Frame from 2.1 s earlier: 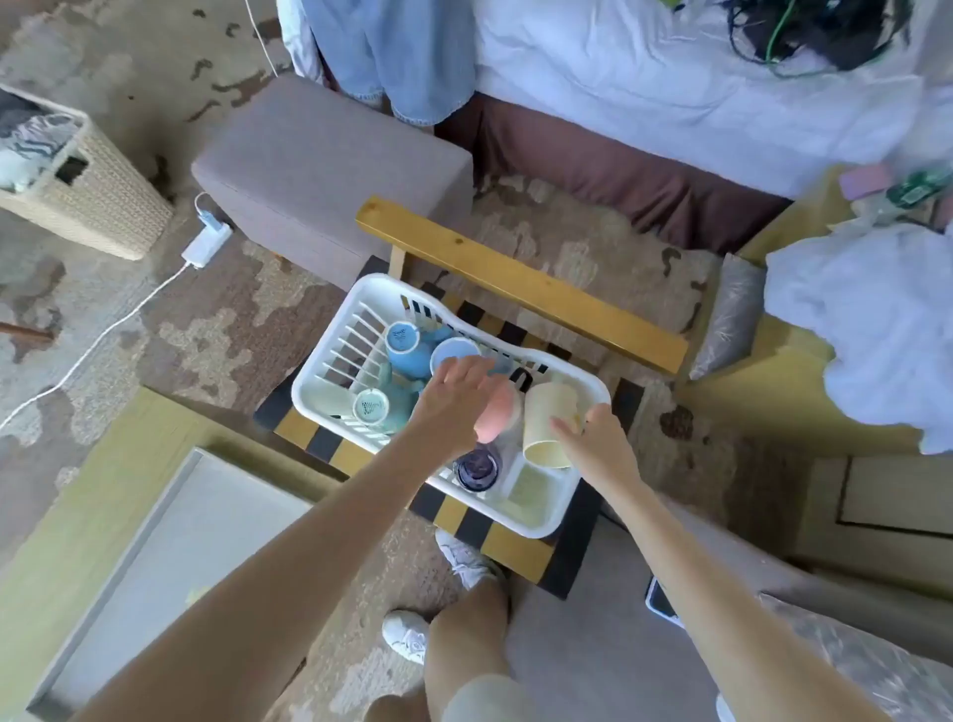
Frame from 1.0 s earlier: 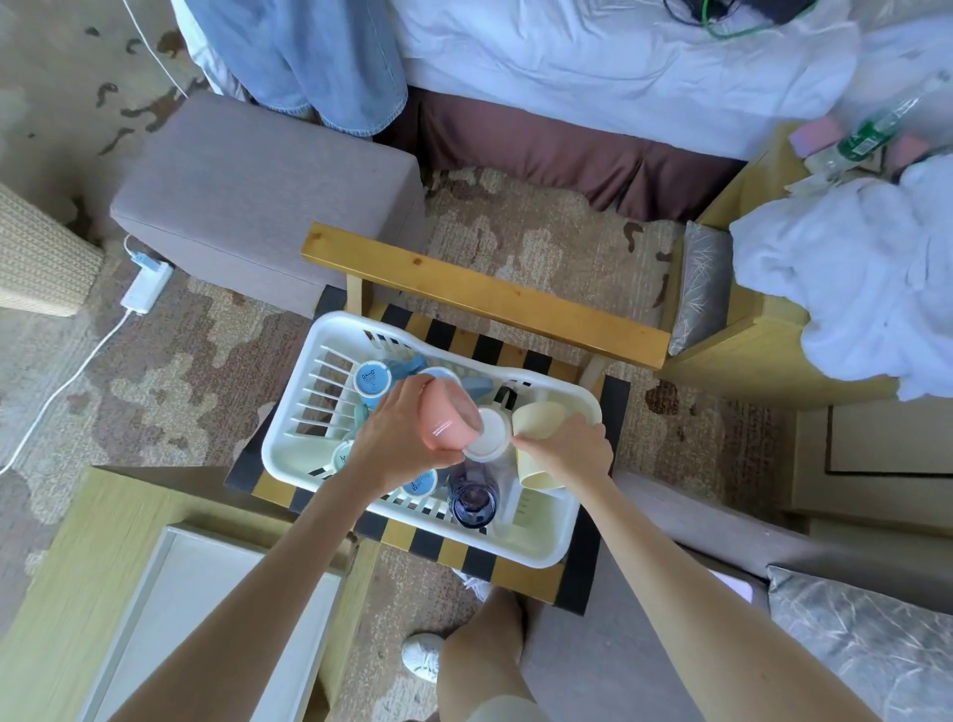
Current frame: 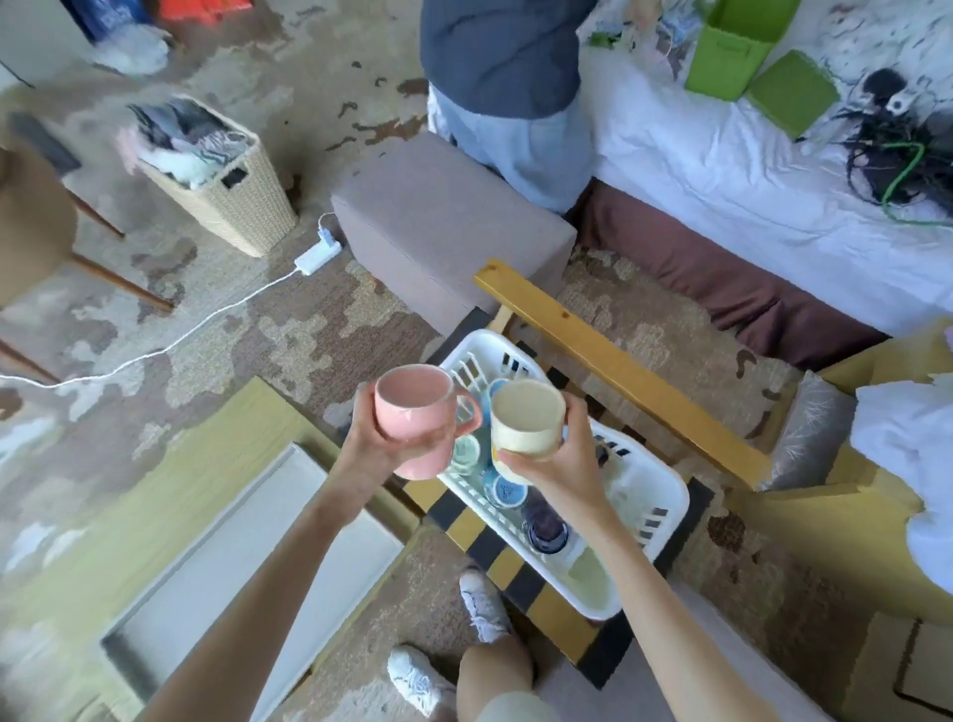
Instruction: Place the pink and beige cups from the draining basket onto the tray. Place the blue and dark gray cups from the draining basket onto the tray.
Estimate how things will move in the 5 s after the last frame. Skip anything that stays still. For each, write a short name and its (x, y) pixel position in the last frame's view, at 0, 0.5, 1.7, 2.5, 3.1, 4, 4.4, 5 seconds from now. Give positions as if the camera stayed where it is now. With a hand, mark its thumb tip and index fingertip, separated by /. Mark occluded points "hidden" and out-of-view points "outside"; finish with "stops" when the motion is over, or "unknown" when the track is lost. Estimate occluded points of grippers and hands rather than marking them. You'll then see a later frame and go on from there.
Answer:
pink mug: (417, 420) (213, 551) (161, 625) (123, 624) (129, 628) stops
beige mug: (527, 426) (291, 499) (241, 581) (190, 599) (170, 606) stops
left hand: (447, 443)/(400, 379) (206, 582)/(142, 546) (199, 653)/(109, 668) (140, 657)/(55, 677) (147, 663)/(62, 676) (122, 675)/(68, 670) (293, 578)/(292, 560) (519, 517)/(517, 495)
right hand: (499, 458)/(542, 400) (271, 552)/(289, 470) (241, 626)/(235, 561) (187, 634)/(177, 580) (173, 642)/(153, 588) (175, 639)/(156, 581) (361, 560)/(353, 538) (582, 530)/(563, 501)

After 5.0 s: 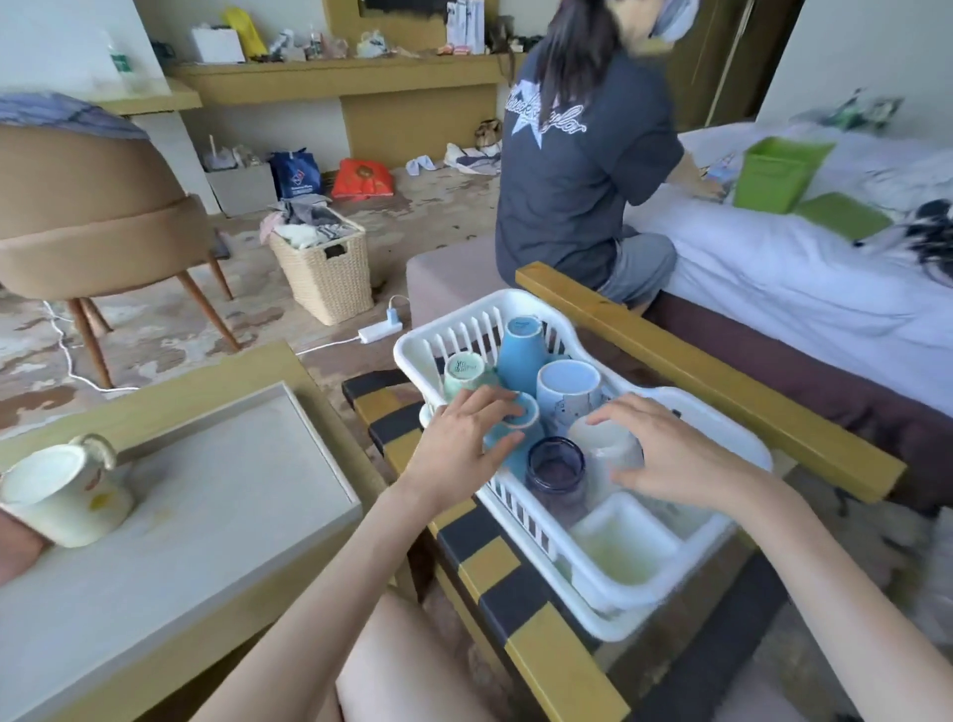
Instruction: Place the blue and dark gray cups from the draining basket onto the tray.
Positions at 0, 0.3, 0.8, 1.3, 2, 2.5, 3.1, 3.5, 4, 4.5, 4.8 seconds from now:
blue tapered mug: (514, 432) (513, 429) (512, 432) (518, 432) (422, 332) (160, 441) (78, 559) (88, 564) (104, 554) (158, 485) (156, 457)
dark gray glass cup: (555, 475) (554, 472) (579, 446) (637, 403) (545, 341) (285, 422) (193, 502) (211, 509) (211, 506) (234, 463) (234, 441)
left hand: (521, 431)/(522, 413) (511, 437)/(516, 411) (513, 441)/(507, 376) (531, 445)/(521, 392) (415, 336)/(390, 297) (175, 440)/(122, 402) (101, 553)/(39, 513) (117, 560)/(67, 516) (137, 546)/(65, 522) (162, 483)/(132, 443) (163, 452)/(130, 413)
right hand: (609, 473)/(584, 426) (553, 510)/(542, 441) (577, 476)/(575, 403) (634, 408)/(644, 386) (533, 347)/(562, 309) (255, 444)/(300, 386) (157, 523)/(206, 464) (182, 532)/(212, 471) (188, 526)/(210, 460) (221, 475)/(233, 412) (220, 453)/(238, 395)

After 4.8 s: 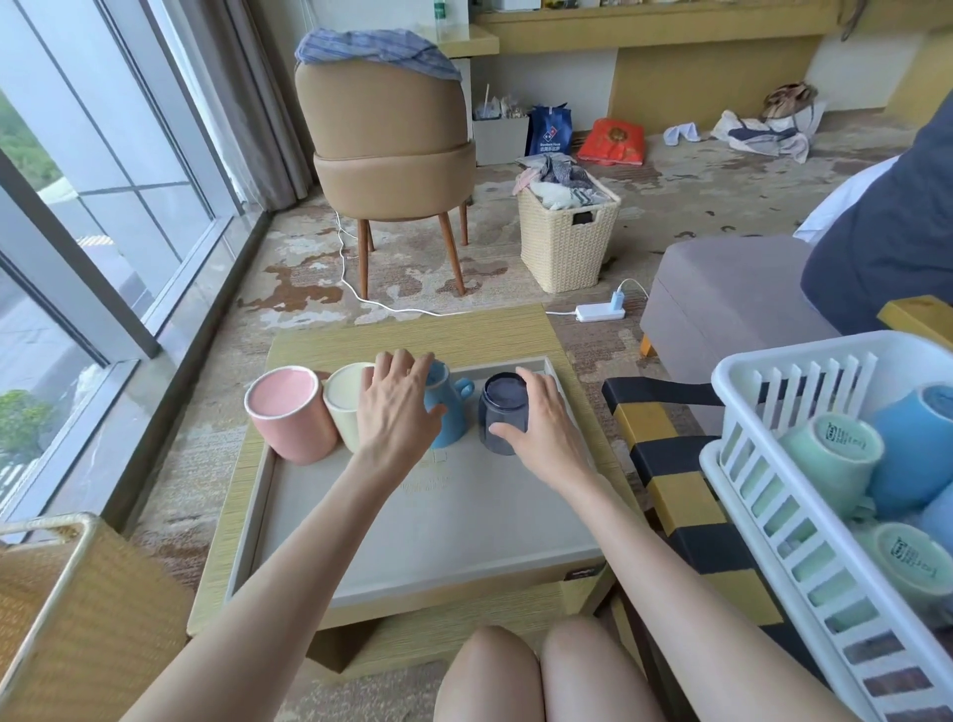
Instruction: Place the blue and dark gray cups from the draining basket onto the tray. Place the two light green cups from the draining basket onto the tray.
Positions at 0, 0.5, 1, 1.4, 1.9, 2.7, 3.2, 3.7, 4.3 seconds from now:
dark gray glass cup: (503, 411) (485, 387) stops
light green mug: (898, 569) (898, 569) (898, 569) (898, 569) (898, 569) (881, 568) (943, 554) outside (891, 393)
left hand: (445, 401)/(429, 353) (439, 389)/(422, 346) (440, 392)/(423, 342) (470, 343)/(469, 321) (813, 422)/(809, 406) (858, 474)/(847, 404) (853, 471)/(842, 399) outside (932, 478)/(861, 361)
right hand: (492, 420)/(520, 366) (475, 395)/(500, 342) (473, 389)/(500, 335) (540, 362)/(552, 316) outside (874, 600)/(907, 545) outside outside outside

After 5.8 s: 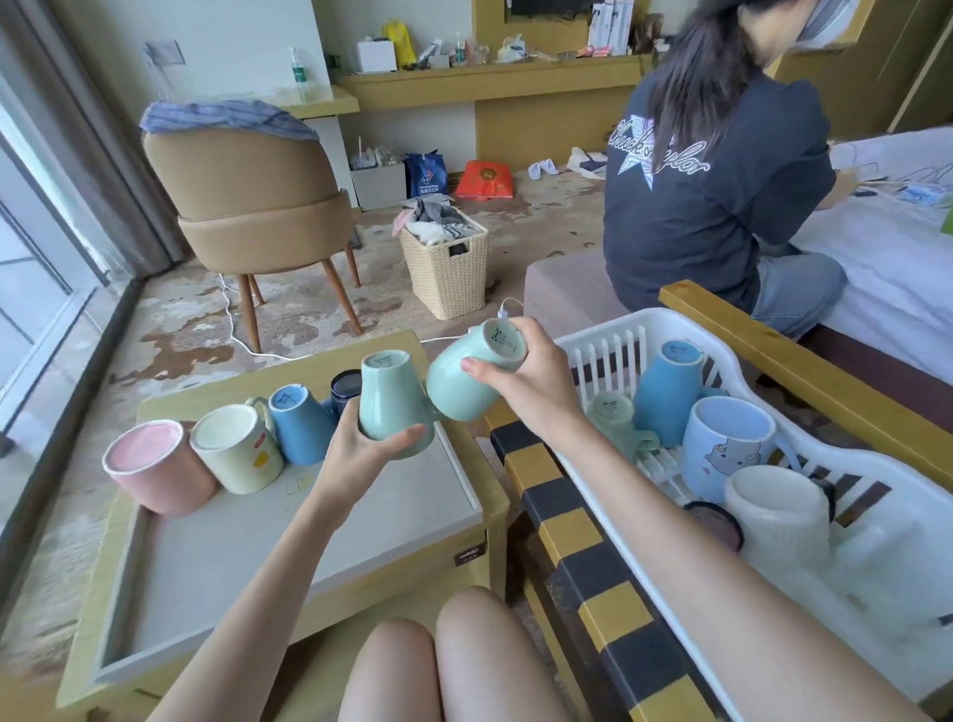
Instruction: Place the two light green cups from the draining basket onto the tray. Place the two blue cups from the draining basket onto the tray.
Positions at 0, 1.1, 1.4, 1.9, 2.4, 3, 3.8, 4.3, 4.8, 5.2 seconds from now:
light green mug: (395, 402) (327, 471) (291, 493) (201, 529) (158, 542) (157, 527) (164, 528) (175, 532) stops
light green mug: (475, 369) (396, 467) (354, 480) (295, 501) (271, 500) (246, 506) stops
left hand: (425, 430)/(395, 397) (359, 494)/(316, 463) (323, 520)/(274, 472) (244, 548)/(166, 507) (187, 525)/(120, 510) (187, 509)/(116, 496) (190, 522)/(120, 499) (171, 486)/(141, 467) (457, 383)/(460, 384) (608, 419)/(603, 410)
right hand: (464, 362)/(491, 333) (382, 474)/(398, 430) (340, 494)/(360, 440) (282, 518)/(294, 464) (255, 516)/(273, 460) (220, 521)/(253, 463) (222, 538)/(252, 466) (240, 485)/(254, 432) (513, 343)/(519, 343) (704, 417)/(712, 386)

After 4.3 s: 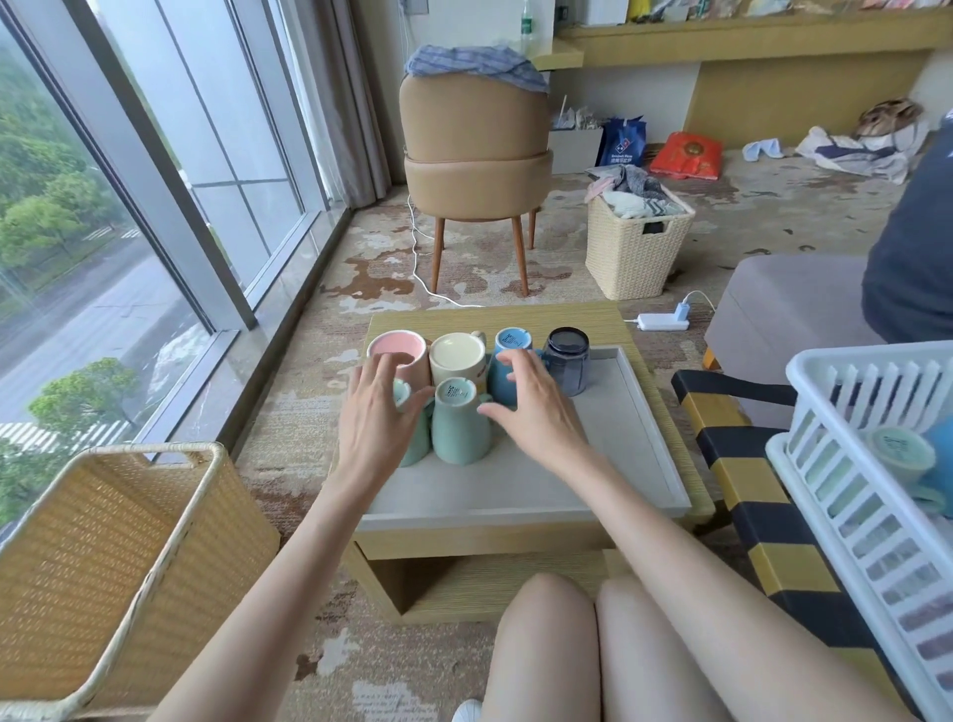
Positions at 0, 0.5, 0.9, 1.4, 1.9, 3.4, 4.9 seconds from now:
blue tapered mug: (940, 454) (940, 454) (940, 454) (940, 454) outside (928, 300) (538, 427)
light blue cartoon mug: outside outside outside outside outside outside (604, 432)
left hand: (430, 389)/(409, 366) (743, 368)/(738, 370) (919, 460)/(904, 447) (929, 456)/(913, 443) outside outside/(917, 258) (568, 422)/(524, 395)
right hand: (480, 405)/(498, 362) (838, 340)/(844, 341) outside outside outside outside (594, 458)/(600, 372)

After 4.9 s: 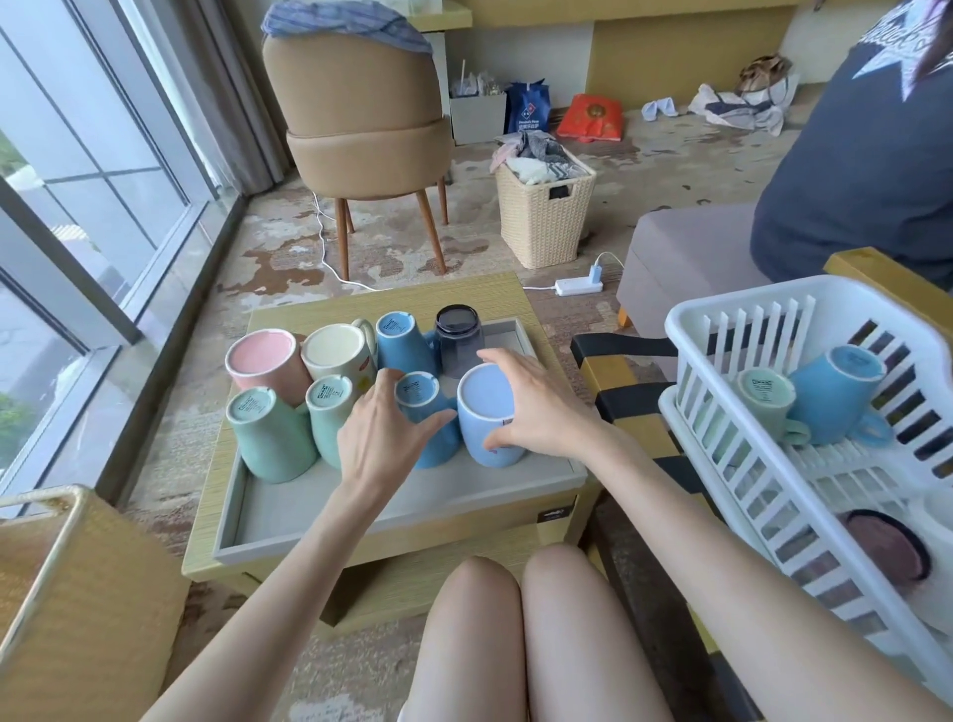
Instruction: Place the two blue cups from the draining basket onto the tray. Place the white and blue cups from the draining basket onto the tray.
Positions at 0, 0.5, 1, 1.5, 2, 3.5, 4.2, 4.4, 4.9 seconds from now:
blue tapered mug: (426, 417) (428, 415) (418, 399) (419, 397) (420, 399) (475, 412) stops
light blue cartoon mug: (490, 414) (491, 407) (478, 385) (475, 376) (473, 385) (532, 393) stops
white ribbed mug with black handle: (931, 543) (931, 543) (931, 543) (931, 543) (931, 543) (938, 544) outside outside (805, 324)
left hand: (453, 408)/(405, 385) (440, 422)/(414, 363) (430, 405)/(403, 351) (431, 403)/(401, 352) (433, 392)/(406, 345) (899, 516)/(892, 469) outside outside (915, 385)/(809, 307)
right hand: (483, 443)/(482, 350) (465, 435)/(515, 358) (464, 411)/(500, 335) (468, 400)/(490, 328) (468, 410)/(493, 327) outside outside outside (943, 347)/(949, 328)

